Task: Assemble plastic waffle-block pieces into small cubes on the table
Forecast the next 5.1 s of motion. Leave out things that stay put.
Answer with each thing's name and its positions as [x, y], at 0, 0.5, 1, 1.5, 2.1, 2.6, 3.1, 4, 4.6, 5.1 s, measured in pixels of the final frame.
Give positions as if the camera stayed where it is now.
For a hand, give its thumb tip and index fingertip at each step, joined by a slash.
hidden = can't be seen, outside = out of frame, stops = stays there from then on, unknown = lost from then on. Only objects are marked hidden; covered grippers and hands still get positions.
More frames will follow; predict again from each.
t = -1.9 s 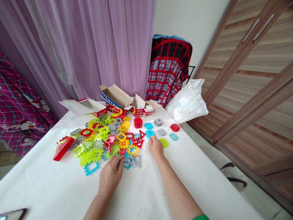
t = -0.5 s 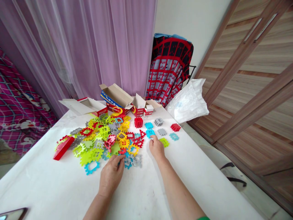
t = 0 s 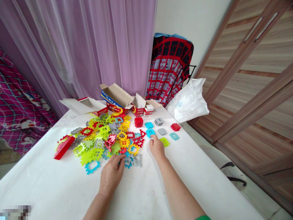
right hand: [152, 140]/[151, 137] [152, 140]/[150, 138] [147, 148]/[144, 147] [147, 153]/[144, 151] [147, 153]/[143, 152] [146, 152]/[144, 146] [143, 143]/[145, 135] stops

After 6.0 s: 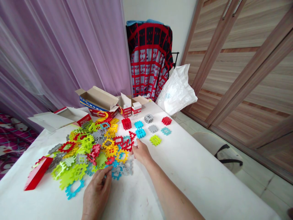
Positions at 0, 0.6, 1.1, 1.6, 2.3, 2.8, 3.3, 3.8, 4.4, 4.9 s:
blue square waffle frame piece: [117, 173] [117, 173] [117, 173] [118, 172] [118, 171] [120, 173] [119, 172] [127, 161] [140, 156] [137, 158]
blue square waffle frame piece: hidden hidden [112, 169] [108, 171] [105, 169] [106, 177] [111, 176] [120, 172] [130, 175] [119, 170]
gray waffle piece: [128, 167] [128, 167] [128, 167] [127, 170] [128, 164] [128, 164] hidden hidden [126, 161] [126, 161]
left hand: [111, 173]/[112, 169] [109, 171]/[112, 168] [112, 175]/[113, 169] [111, 176]/[111, 170] [99, 172]/[101, 170] [101, 172]/[102, 172] [106, 170]/[108, 169] [106, 168]/[108, 166] [136, 184]/[133, 171] [115, 178]/[120, 172]
right hand: [134, 147]/[134, 140] [134, 147]/[132, 141] [138, 154]/[133, 151] [124, 175]/[122, 165] [128, 166]/[126, 162] [129, 165]/[126, 162] [120, 179]/[116, 162] [129, 167]/[127, 153] [142, 161]/[140, 148] [137, 163]/[136, 157]

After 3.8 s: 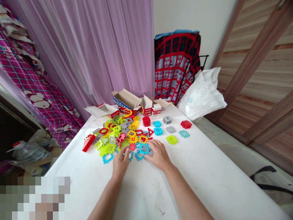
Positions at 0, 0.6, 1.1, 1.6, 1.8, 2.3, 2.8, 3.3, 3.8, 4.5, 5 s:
blue square waffle frame piece: [144, 149] [156, 149] [153, 150] [152, 149] [152, 149] [152, 149] [152, 149] [152, 149] [155, 149] stops
blue square waffle frame piece: [139, 156] [146, 160] [138, 154] stops
left hand: [129, 149]/[130, 149] [150, 168]/[149, 158] [135, 159]/[138, 157] stops
right hand: [146, 154]/[145, 143] [157, 154]/[156, 143] [152, 153]/[152, 148] [175, 143]/[179, 136] [172, 144]/[177, 137] [172, 144]/[176, 137] [172, 144]/[176, 137] [163, 145]/[161, 141] [156, 153]/[153, 144] [156, 152]/[157, 141] [156, 152]/[156, 142]

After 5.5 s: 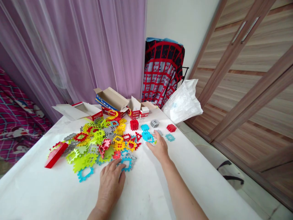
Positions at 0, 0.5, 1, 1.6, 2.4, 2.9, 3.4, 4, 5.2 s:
right hand: [148, 143]/[153, 131] [147, 138]/[150, 125] [146, 138]/[149, 125] [146, 138]/[148, 125] [146, 138]/[148, 125] [146, 138]/[149, 126] [144, 139]/[144, 131] [145, 137]/[145, 130] [157, 131]/[155, 127]

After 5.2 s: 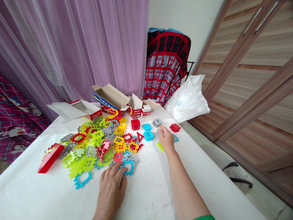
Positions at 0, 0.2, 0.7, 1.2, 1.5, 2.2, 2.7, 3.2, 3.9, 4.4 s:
right hand: [160, 131]/[158, 127] [159, 133]/[156, 129] [157, 134]/[155, 130] [157, 134]/[155, 130] [150, 135]/[154, 130] [148, 138]/[153, 131] [148, 138]/[152, 131] [148, 139]/[152, 131] [151, 139]/[141, 131] [150, 140]/[139, 132]

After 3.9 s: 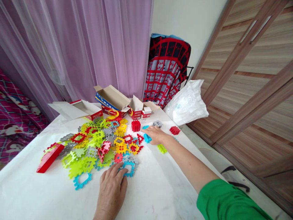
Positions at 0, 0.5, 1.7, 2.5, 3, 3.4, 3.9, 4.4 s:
right hand: [152, 141]/[141, 132] [150, 141]/[139, 133] [144, 139]/[152, 129] [145, 138]/[153, 129] [146, 138]/[153, 130] [146, 139]/[153, 130] [145, 139]/[152, 130] [160, 136]/[159, 131]

